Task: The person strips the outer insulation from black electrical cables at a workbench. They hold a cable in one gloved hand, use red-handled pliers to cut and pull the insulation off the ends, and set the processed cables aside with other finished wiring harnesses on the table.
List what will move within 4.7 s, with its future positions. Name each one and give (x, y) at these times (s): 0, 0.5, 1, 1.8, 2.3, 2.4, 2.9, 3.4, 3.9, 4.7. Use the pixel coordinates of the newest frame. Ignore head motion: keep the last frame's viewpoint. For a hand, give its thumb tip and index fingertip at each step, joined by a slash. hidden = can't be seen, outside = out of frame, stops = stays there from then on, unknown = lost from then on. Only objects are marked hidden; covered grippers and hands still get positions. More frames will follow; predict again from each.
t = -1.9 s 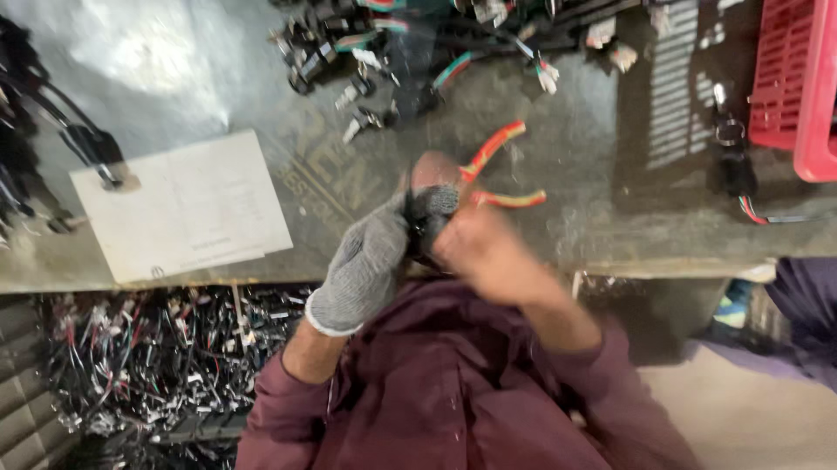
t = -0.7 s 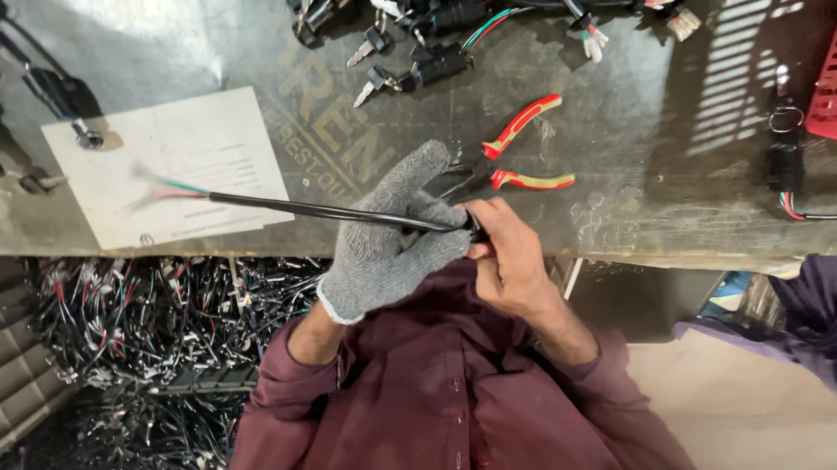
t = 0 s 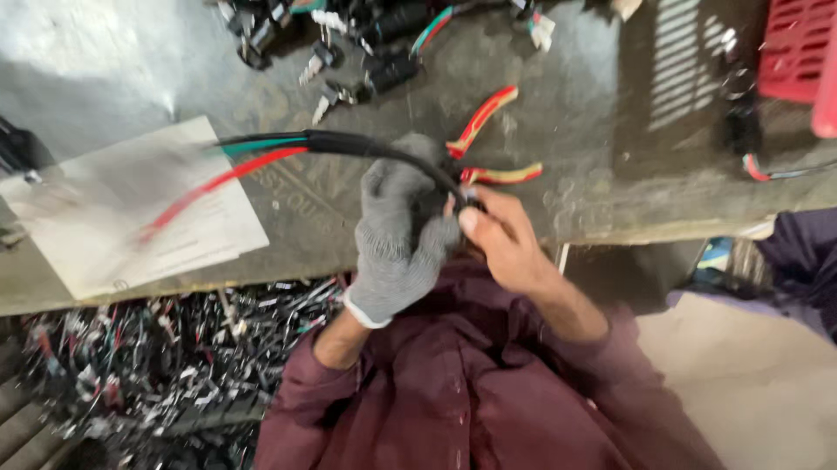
red and yellow pliers: (471, 162) (471, 162) (471, 162) (464, 226) (465, 227) (471, 229) (469, 235) (469, 248) (471, 240) hidden
black cable with key switch: (399, 157) (352, 280) (318, 142) (453, 169) (484, 183) (471, 188) (468, 180) (495, 178) (499, 222) (56, 152)
black cable with key switch: (395, 69) (395, 69) (395, 69) (395, 69) (395, 69) (395, 69) (395, 69) (395, 69) (395, 69) (421, 84)
left hand: (445, 215)/(433, 187) (426, 309)/(432, 299) (380, 210)/(385, 167) (425, 279)/(399, 213) (421, 290)/(407, 211) (435, 303)/(417, 216) (448, 296)/(417, 229) (430, 261)/(416, 210) (433, 310)/(448, 233) (410, 168)/(357, 97)
right hand: (467, 222)/(455, 225) (434, 289)/(423, 305) (423, 256)/(448, 164) (467, 214)/(444, 178) (442, 224)/(463, 202) (439, 225)/(461, 200) (466, 233)/(469, 209) (460, 254)/(475, 229) (424, 242)/(462, 224) (459, 98)/(451, 93)

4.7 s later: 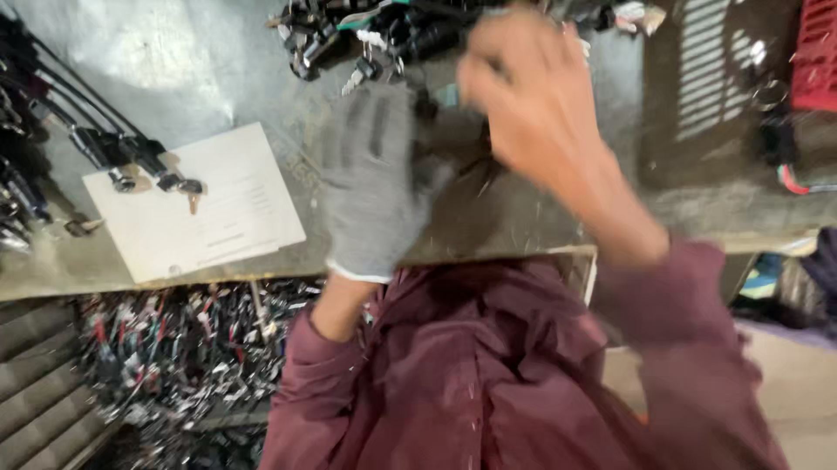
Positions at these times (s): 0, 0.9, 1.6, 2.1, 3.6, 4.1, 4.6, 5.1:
black cable with key switch: (451, 95) (420, 178) (389, 265) (583, 372) (388, 154) (385, 208) (396, 169) (477, 171)
left hand: (438, 174)/(392, 106) (398, 238)/(413, 220) (275, 216)/(326, 205) (542, 359)/(558, 323) (437, 232)/(416, 177) (466, 258)/(468, 233) (457, 234)/(462, 191) (441, 241)/(448, 205)
right hand: (486, 109)/(480, 104) (408, 225)/(431, 194) (428, 288)/(449, 280) (750, 386)/(642, 387) (473, 216)/(464, 216) (467, 250)/(446, 228) (470, 214)/(480, 194) (505, 181)/(528, 139)

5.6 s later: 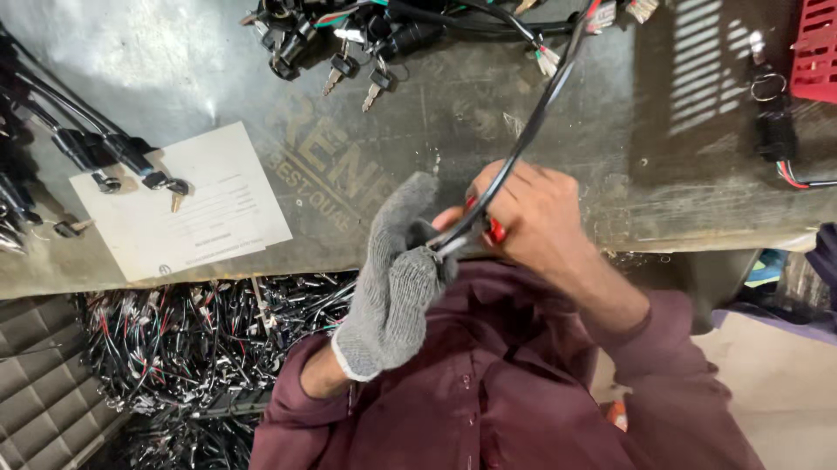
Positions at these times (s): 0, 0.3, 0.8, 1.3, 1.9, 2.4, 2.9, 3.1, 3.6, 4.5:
red and yellow pliers: (484, 225) (479, 220) (484, 242) (474, 242) (467, 228) (488, 149) stops
black cable with key switch: (492, 189) (471, 176) (483, 190) (479, 172) (481, 164) (126, 122) stops
black cable with key switch: (416, 35) (416, 35) (416, 35) (416, 35) (416, 35) (416, 35) (446, 113) (447, 56) (400, 215) (547, 302)
black cable with key switch: hidden hidden hidden hidden hidden hidden (513, 116) (521, 148) (538, 131) (538, 131)
left hand: (426, 265)/(419, 207) (449, 275)/(418, 208) (444, 263)/(417, 218) (444, 253)/(413, 193) (433, 252)/(408, 188) (308, 189)/(232, 136) (445, 141)/(430, 93) (408, 79)/(427, 82) (434, 230)/(411, 182) (529, 343)/(520, 276)
right hand: (453, 212)/(479, 200) (467, 227)/(471, 195) (473, 250)/(490, 222) (452, 252)/(474, 225) (467, 221)/(470, 200) (457, 32)/(458, 3) (566, 29)/(553, 34) outside (405, 238)/(390, 254) outside/(752, 332)

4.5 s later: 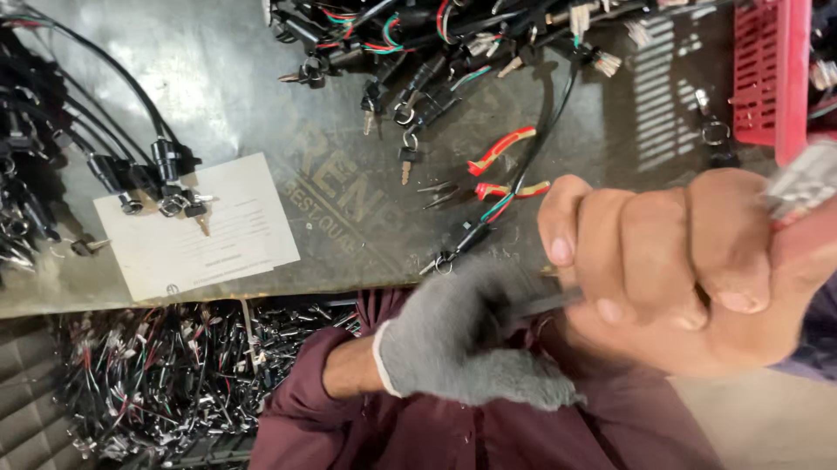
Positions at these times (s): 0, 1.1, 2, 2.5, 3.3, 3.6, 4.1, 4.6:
red and yellow pliers: (481, 180) (481, 180) (481, 180) (481, 180) (481, 180) (481, 180) (538, 231) (465, 246)
black cable with key switch: (539, 304) (368, 263) (420, 198) (383, 265) (374, 181) (405, 179) (477, 205) (484, 211)
black cable with key switch: (526, 167) (526, 167) (526, 167) (526, 167) (519, 185) hidden hidden hidden
left hand: (523, 354)/(514, 290) (431, 257)/(394, 196) (449, 264)/(442, 240) (434, 293)/(440, 276) (378, 246)/(393, 228) (375, 265)/(395, 244) (421, 266)/(428, 232) (430, 302)/(425, 261)
right hand: outside/(701, 295) (448, 260)/(454, 227) (458, 254)/(448, 251) (443, 305)/(410, 265) (542, 186)/(537, 183) (508, 116)/(543, 53) (479, 246)/(482, 241) (449, 248)/(463, 230)

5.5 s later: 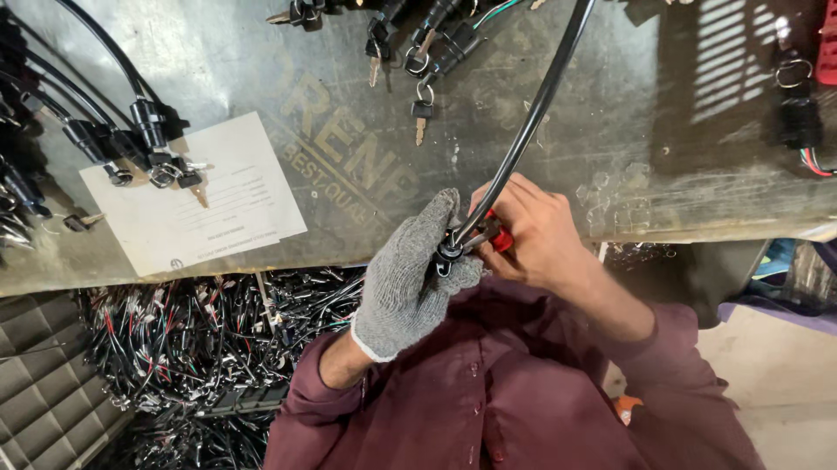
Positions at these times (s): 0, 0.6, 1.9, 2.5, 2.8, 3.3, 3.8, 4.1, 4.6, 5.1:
red and yellow pliers: (492, 232) (499, 246) (480, 211) (505, 177) (522, 154) stops
black cable with key switch: (502, 176) (507, 191) (441, 192) (176, 128) stops
black cable with key switch: (459, 44) (459, 44) (459, 44) (454, 116) (435, 159) (375, 274) (368, 202) (587, 322) (388, 194) (369, 220)
left hand: (465, 273)/(447, 204) (457, 276)/(442, 214) (426, 243)/(401, 185) (454, 172)/(406, 93) (429, 214)/(426, 211) (452, 267)/(447, 239) (466, 291)/(470, 269) (536, 339)/(553, 309) (433, 209)/(435, 188) (451, 225)/(414, 162)
right hand: (477, 235)/(480, 210) (485, 244)/(505, 226) (458, 211)/(485, 187) (483, 125)/(475, 106) (494, 181)/(490, 177) (370, 315)/(368, 276) (472, 274)/(488, 223) outside/(687, 302) (447, 226)/(437, 192) (483, 220)/(464, 184)

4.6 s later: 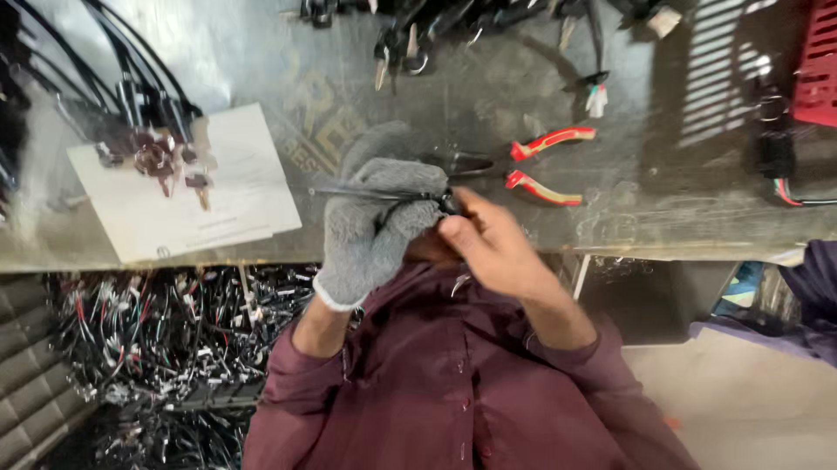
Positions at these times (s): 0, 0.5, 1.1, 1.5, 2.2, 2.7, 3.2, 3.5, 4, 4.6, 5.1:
red and yellow pliers: (518, 166) (518, 166) (518, 166) (518, 166) (524, 155) (495, 210) (481, 217) (490, 218) (487, 233) (483, 231) (467, 224)
black cable with key switch: (386, 195) (366, 220) (434, 142) (393, 200) (405, 152) (523, 187) (496, 180) (513, 193) (486, 170) (502, 198) (490, 165)
left hand: (428, 212)/(432, 192) (445, 229)/(413, 166) (480, 245)/(482, 181) (459, 279)/(468, 263) (417, 188)/(425, 171) (483, 281)/(456, 203) (466, 268)/(438, 177) (460, 279)/(453, 186) (442, 254)/(433, 204) (451, 278)/(454, 205) (416, 251)/(413, 198)
right hand: (440, 230)/(432, 196) (475, 226)/(460, 190) (477, 236)/(467, 232) (476, 262)/(441, 222) (488, 198)/(525, 142) (471, 211)/(475, 183) (466, 218)/(474, 194) (448, 214)/(489, 199) (479, 237)/(489, 215) (438, 227)/(470, 214) (449, 213)/(470, 190)

